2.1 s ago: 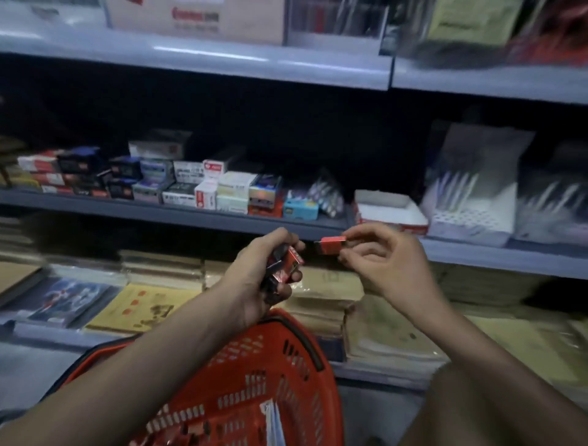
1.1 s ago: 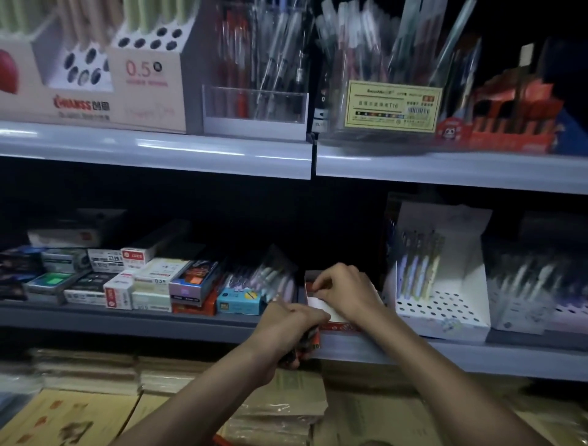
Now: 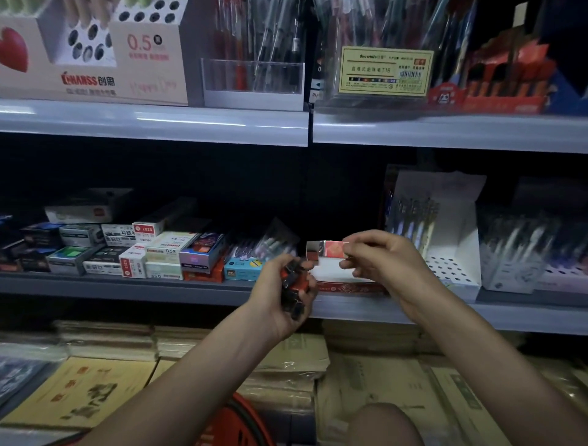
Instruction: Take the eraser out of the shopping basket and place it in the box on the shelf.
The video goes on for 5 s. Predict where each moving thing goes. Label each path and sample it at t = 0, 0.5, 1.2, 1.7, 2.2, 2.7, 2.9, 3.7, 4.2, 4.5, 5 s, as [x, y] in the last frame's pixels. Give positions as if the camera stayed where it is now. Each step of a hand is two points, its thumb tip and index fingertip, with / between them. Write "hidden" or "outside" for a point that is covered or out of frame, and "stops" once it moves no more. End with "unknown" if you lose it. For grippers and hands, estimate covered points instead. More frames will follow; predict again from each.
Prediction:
handful of red and black erasers: [294, 290] [311, 304] [306, 302] [298, 295] [293, 291] [283, 289] [284, 290] [289, 294] [292, 296] [298, 305] [314, 316]
red and black eraser: [334, 249] [327, 252] [321, 258] [324, 258] [321, 258] stops
red and black eraser: hidden hidden hidden hidden [292, 267] [320, 237] [337, 249] [332, 259] stops
red and black eraser: hidden hidden hidden hidden hidden hidden hidden hidden hidden [295, 277] [353, 269]
left hand: [303, 259]/[314, 268] [322, 274]/[329, 278] [321, 280]/[323, 286] [320, 265]/[316, 276] [284, 261]/[305, 274] [299, 254]/[301, 273] [302, 259]/[303, 267] [320, 289]/[328, 276] [286, 261]/[309, 278] [286, 259]/[314, 276] [326, 275]/[331, 284]
right hand: [346, 248]/[343, 245] [327, 253]/[328, 247] [322, 262]/[321, 257] [334, 260]/[322, 255] [295, 264]/[289, 255] [331, 241]/[331, 234] [346, 242]/[338, 238] [353, 263]/[331, 262] [306, 260]/[299, 261] [294, 281]/[299, 270] [355, 262]/[350, 259]

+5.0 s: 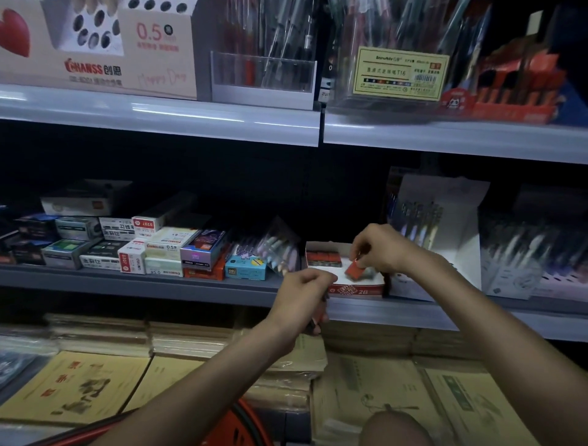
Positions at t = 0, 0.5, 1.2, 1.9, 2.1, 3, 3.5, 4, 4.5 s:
handful of red and black erasers: [317, 317] [314, 320] [305, 310] [299, 306] [308, 321] [300, 311] [296, 305] [278, 330] [342, 322]
red and black eraser: [355, 270] [348, 269] [343, 260] [345, 260] [345, 261] [345, 261] hidden hidden hidden
red and black eraser: hidden hidden hidden [338, 257] [361, 252] hidden hidden hidden hidden
red and black eraser: hidden hidden hidden hidden hidden hidden hidden [293, 325] [375, 284]
left hand: [330, 277]/[334, 286] [331, 279]/[340, 283] [323, 271]/[334, 284] [304, 263]/[317, 274] [315, 274]/[325, 272] [323, 293]/[331, 280] [284, 267]/[318, 277] [283, 315]/[301, 301] [347, 311]/[363, 301]
right hand: [357, 263]/[352, 260] [348, 277]/[354, 267] [359, 255]/[346, 256] [349, 245]/[343, 253] [360, 249]/[362, 250] [372, 254]/[360, 255] [328, 261]/[321, 260] [300, 332]/[299, 318] [386, 279]/[374, 286]

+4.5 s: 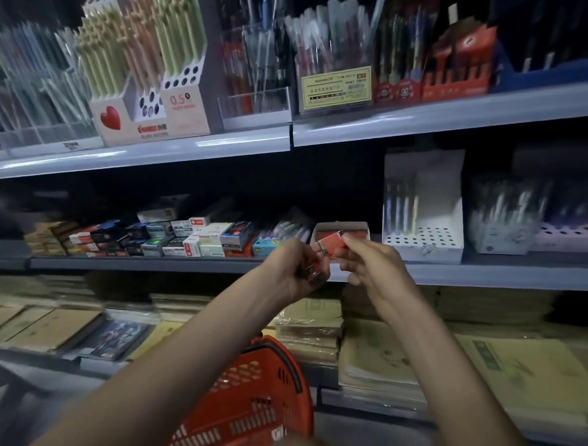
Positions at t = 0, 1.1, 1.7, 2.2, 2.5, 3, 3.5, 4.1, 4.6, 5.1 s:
handful of red and black erasers: [311, 270] hidden hidden [285, 256] [292, 255] hidden hidden hidden hidden hidden
red and black eraser: [332, 243] [332, 227] [316, 243] stops
red and black eraser: hidden hidden hidden hidden [290, 243] [324, 221] [330, 246] stops
red and black eraser: hidden hidden hidden hidden hidden hidden hidden [294, 251] [301, 232] [342, 240]
left hand: [316, 264]/[324, 255] [303, 242]/[306, 231] [316, 252]/[311, 241] [271, 220]/[299, 231] [260, 211]/[291, 214] [294, 232]/[307, 233] [308, 244]/[309, 237] [270, 220]/[298, 224] [261, 216]/[292, 211] [304, 240]/[306, 229]
right hand: [342, 239]/[335, 245] [332, 225]/[337, 221] [318, 249]/[321, 245] [315, 235]/[315, 235] [293, 235]/[293, 232] [325, 222]/[327, 212] [331, 243]/[333, 234] [325, 235]/[324, 227] [299, 232]/[306, 228] [340, 240]/[341, 235]

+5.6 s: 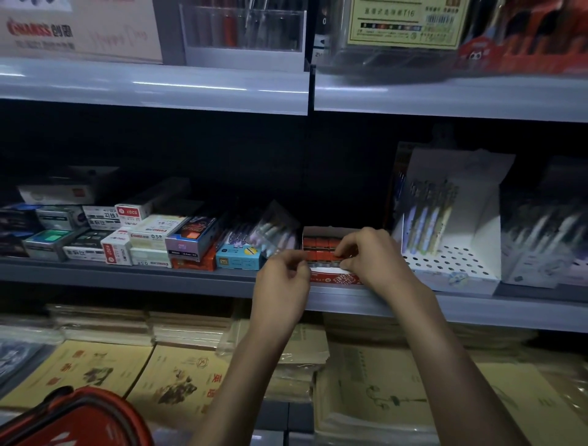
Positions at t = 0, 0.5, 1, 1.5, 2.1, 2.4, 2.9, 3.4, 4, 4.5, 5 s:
left hand: [301, 260]/[307, 248] [313, 287]/[306, 255] [172, 333]/[150, 258] outside outside outside outside outside outside outside outside/[3, 418]
right hand: [343, 263]/[337, 252] [339, 259]/[335, 244] [211, 336]/[220, 268] outside outside outside outside outside outside outside outside

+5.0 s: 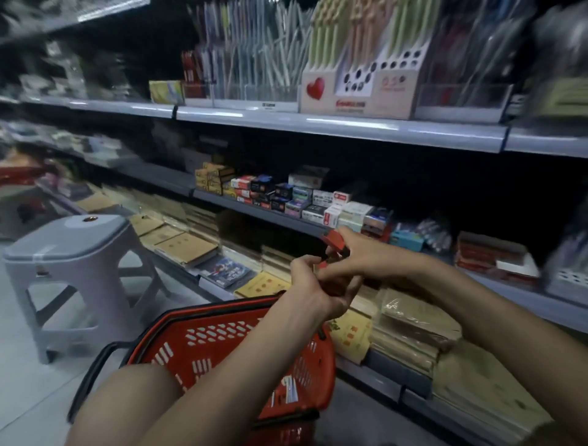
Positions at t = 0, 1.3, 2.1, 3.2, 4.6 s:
handful of red and black erasers: [334, 250] [465, 244] [480, 267] [475, 267] [473, 265]
red and black eraser: hidden [523, 238] [503, 255] hidden hidden
left hand: [330, 258]/[346, 257] [467, 224]/[476, 223] [488, 250]/[497, 250] [477, 248]/[490, 252] [477, 252]/[491, 258]
right hand: [314, 278]/[325, 251] [519, 236]/[534, 232] [503, 259]/[504, 254] [478, 256]/[473, 245] [531, 260]/[509, 256]

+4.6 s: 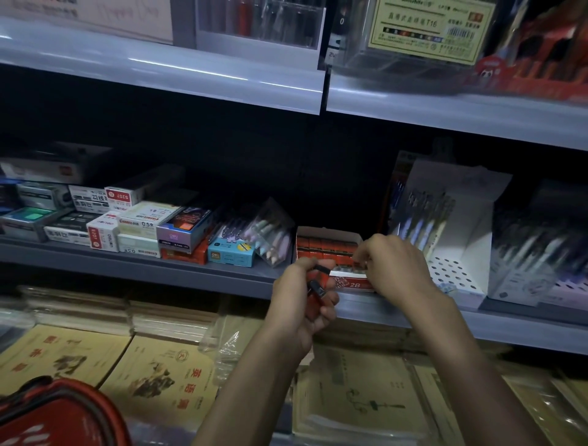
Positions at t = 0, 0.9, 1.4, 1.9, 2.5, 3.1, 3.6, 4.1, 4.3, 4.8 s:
handful of red and black erasers: [317, 283] [289, 283] [293, 282] [281, 281] [292, 280] [280, 279] [287, 278] [277, 272] [292, 278] [292, 279]
red and black eraser: hidden [322, 247] [310, 268] [306, 269] [306, 269] [306, 269] [306, 269] hidden hidden hidden
red and black eraser: hidden hidden hidden hidden [309, 262] [338, 258] [327, 271] hidden hidden hidden
red and black eraser: hidden hidden hidden hidden hidden hidden hidden hidden [303, 257] [342, 243]
left hand: [320, 262]/[336, 266] [279, 254]/[296, 258] [284, 257]/[301, 261] [264, 241]/[301, 256] [292, 251]/[311, 250] [281, 257]/[299, 256] [288, 262]/[300, 261] [253, 229]/[306, 241] [262, 219]/[319, 252] [276, 227]/[311, 244]
right hand: [374, 258]/[354, 255] [327, 241]/[327, 237] [308, 262]/[318, 263] [315, 256]/[315, 258] [316, 249]/[313, 248] [342, 248]/[339, 246] [332, 265]/[331, 262] [329, 242]/[322, 240] [309, 244]/[298, 235] [344, 243]/[344, 239]

